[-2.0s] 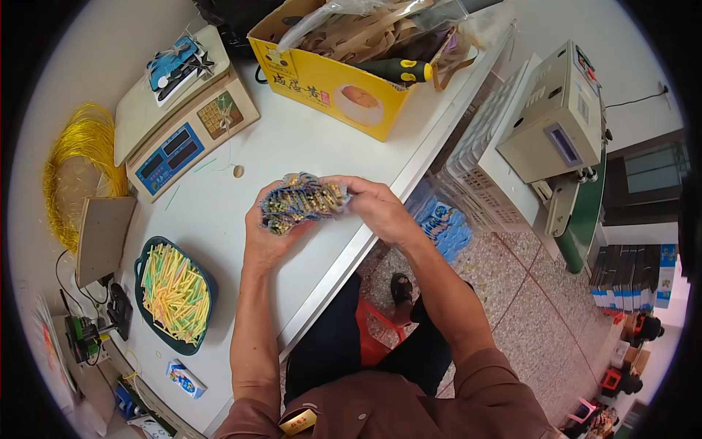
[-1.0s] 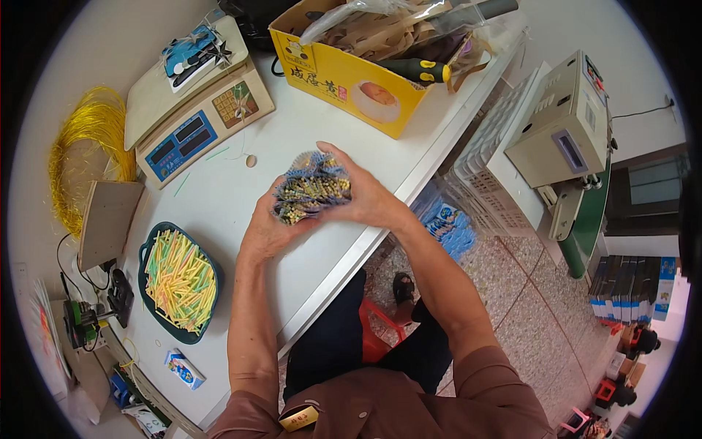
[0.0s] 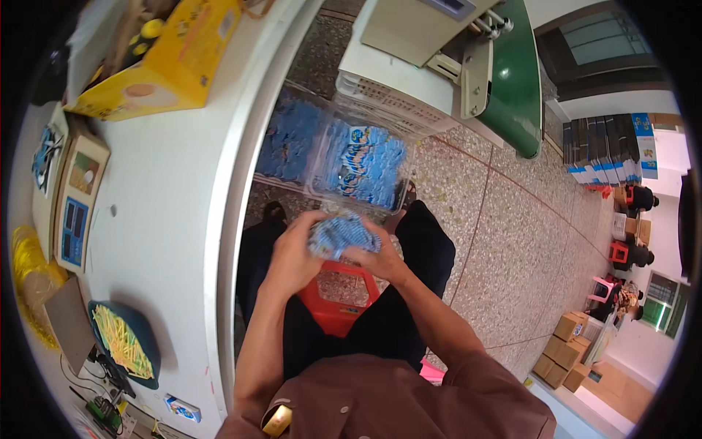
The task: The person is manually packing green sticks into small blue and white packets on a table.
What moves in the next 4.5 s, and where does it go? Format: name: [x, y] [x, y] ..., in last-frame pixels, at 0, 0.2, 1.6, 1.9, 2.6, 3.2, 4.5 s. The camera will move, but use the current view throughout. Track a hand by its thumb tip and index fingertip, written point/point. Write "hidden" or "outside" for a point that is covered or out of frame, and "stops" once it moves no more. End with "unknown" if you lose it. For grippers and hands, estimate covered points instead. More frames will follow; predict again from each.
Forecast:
bundle of filled blue and white packets: [343, 235] [370, 209] [356, 153] [355, 158] [350, 160] [373, 164] hidden
left hand: [325, 250]/[321, 214] [353, 217]/[356, 196] [348, 155]/[345, 134] [353, 158]/[350, 137] [347, 154]/[347, 136] [339, 246]/[337, 230] [194, 389]/[189, 384]
right hand: [336, 253]/[333, 220] [353, 225]/[357, 209] [345, 184]/[359, 184] [347, 190]/[360, 185] [363, 209]/[367, 202] [365, 255]/[368, 245] [143, 303]/[143, 286]

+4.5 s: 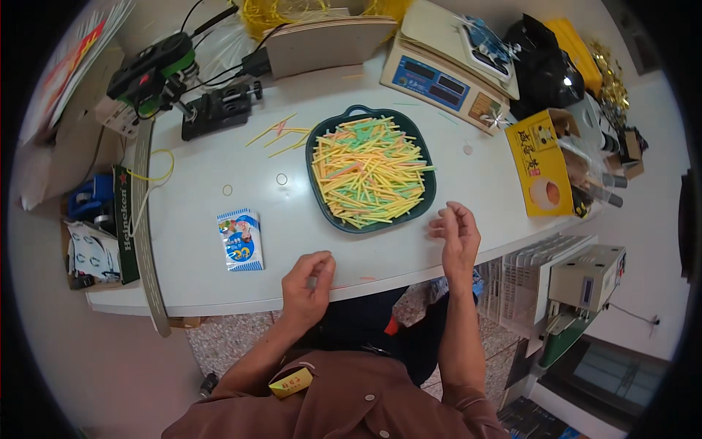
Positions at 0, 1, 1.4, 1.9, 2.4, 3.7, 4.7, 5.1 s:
blue and white packet: hidden hidden hidden hidden hidden [347, 295] [313, 296] [302, 294]
left hand: [331, 265]/[330, 257] [261, 240]/[207, 226] [260, 254]/[216, 243] [248, 248]/[232, 249] [248, 258]/[225, 254] [321, 283]/[328, 287] [278, 282]/[293, 295] [294, 295]/[292, 285]
right hand: [447, 212]/[445, 204] [434, 213]/[436, 205] [428, 235]/[428, 229] [426, 232]/[426, 228] [357, 253]/[356, 246] [358, 271]/[352, 276] [320, 277]/[327, 280] [308, 283]/[311, 269]

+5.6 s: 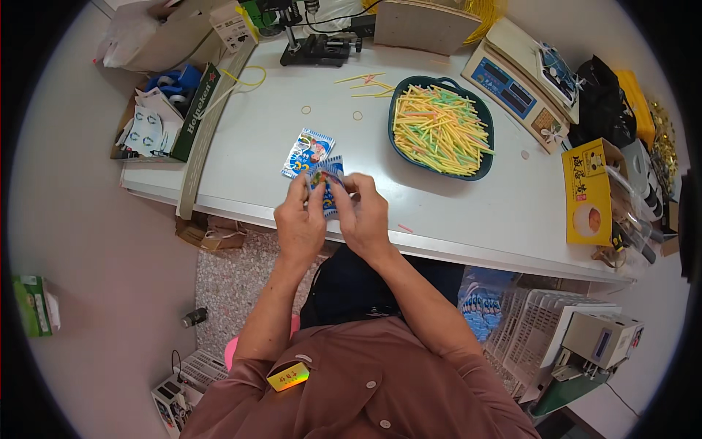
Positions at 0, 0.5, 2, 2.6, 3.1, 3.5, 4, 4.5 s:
blue and white packet: [327, 187] [310, 158] hidden [408, 230] [423, 236] [410, 258] [435, 226] [429, 241]
left hand: [320, 187]/[308, 171] [294, 139]/[295, 140] [370, 191]/[378, 205] [412, 200]/[395, 207] [428, 197]/[414, 212] [415, 191]/[432, 213] [444, 184]/[439, 200] [452, 206]/[432, 210]
right hand: [334, 188]/[345, 182] [316, 146]/[319, 150] [382, 216]/[382, 215] [412, 190]/[406, 209] [439, 193]/[430, 207] [430, 205]/[435, 212] [465, 198]/[450, 208] [440, 196]/[427, 205]

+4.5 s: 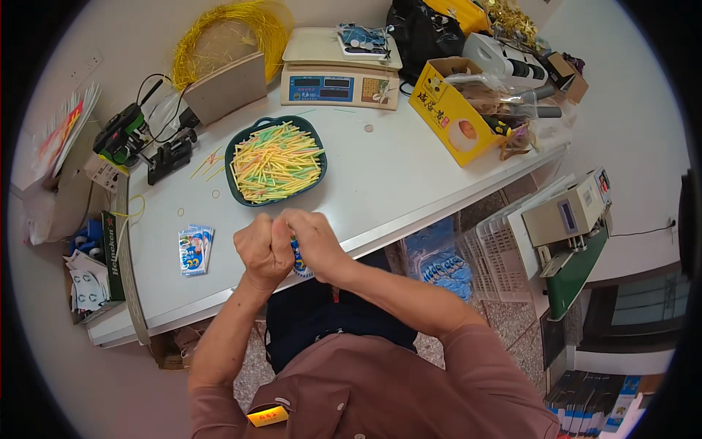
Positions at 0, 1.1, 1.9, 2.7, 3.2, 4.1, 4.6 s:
blue and white packet: [298, 257] [294, 267] [248, 247] [209, 240] [202, 241] [280, 97] [222, 101]
handful of yellow and green sticks: hidden hidden hidden hidden hidden [274, 148] [274, 131]
left hand: [289, 221]/[283, 232] [280, 243]/[277, 261] [237, 245]/[233, 246] [202, 248]/[206, 246] [195, 248]/[200, 246] [269, 91]/[275, 99] [211, 103]/[218, 103]
right hand: [284, 218]/[286, 231] [284, 233]/[287, 242] [252, 244]/[266, 238] [250, 167]/[254, 160] [266, 166]/[262, 161] [266, 124]/[257, 131] [261, 133]/[257, 139]

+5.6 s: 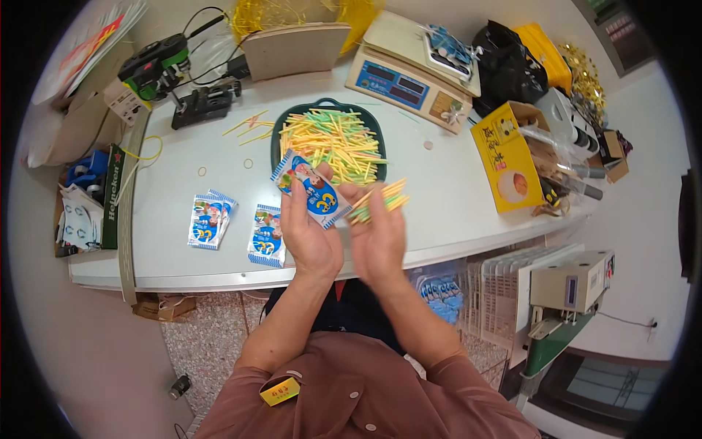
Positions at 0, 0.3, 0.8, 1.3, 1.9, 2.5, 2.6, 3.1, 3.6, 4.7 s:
blue and white packet: [311, 190] [305, 209] [287, 233] [309, 246] [327, 255] [310, 265] [312, 262] [316, 260] [306, 258] [322, 256]
handful of yellow and green sticks: [378, 201] [354, 227] [405, 207] [407, 208] [445, 224] [395, 201] [420, 201] [409, 233] [386, 228] [395, 214]
left hand: [291, 182]/[305, 166] [291, 201]/[308, 187] [273, 231]/[281, 225] [296, 244]/[301, 240] [316, 249]/[323, 248] [300, 257]/[306, 254] [301, 256]/[307, 252] [307, 252]/[314, 248] [296, 252]/[302, 247] [314, 250]/[318, 247]
right hand: [378, 189]/[360, 185] [341, 226]/[333, 216] [396, 203]/[391, 196] [408, 194]/[401, 195] [449, 212]/[443, 214] [399, 210]/[401, 206] [410, 211]/[409, 210] [399, 231]/[401, 240] [387, 238]/[400, 233] [390, 213]/[386, 209]

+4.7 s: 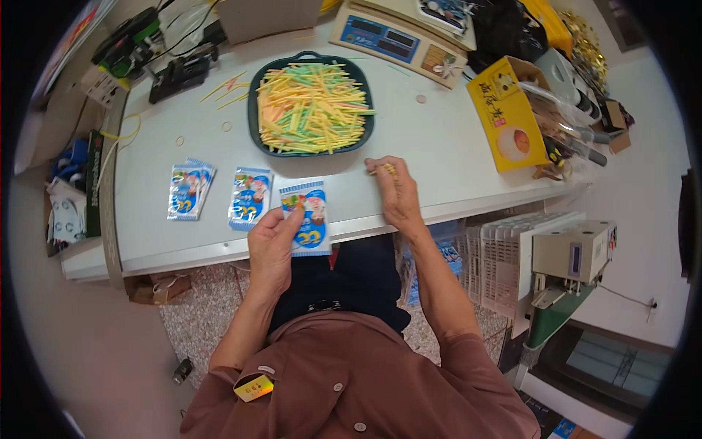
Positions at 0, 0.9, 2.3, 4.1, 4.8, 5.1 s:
blue and white packet: [306, 218] [322, 253] [319, 240] [487, 157] stops
handful of yellow and green sticks: [386, 170] [358, 190] [343, 204] hidden hidden hidden
left hand: [298, 212]/[302, 208] [310, 242]/[318, 242] [311, 231]/[315, 221] [246, 205]/[243, 196] [236, 214]/[230, 209] [244, 208]/[224, 198]
right hand: [381, 168]/[376, 165] [376, 172]/[360, 163] [340, 197]/[328, 191] [485, 157]/[490, 161] [483, 167]/[486, 163] [427, 129]/[431, 125]

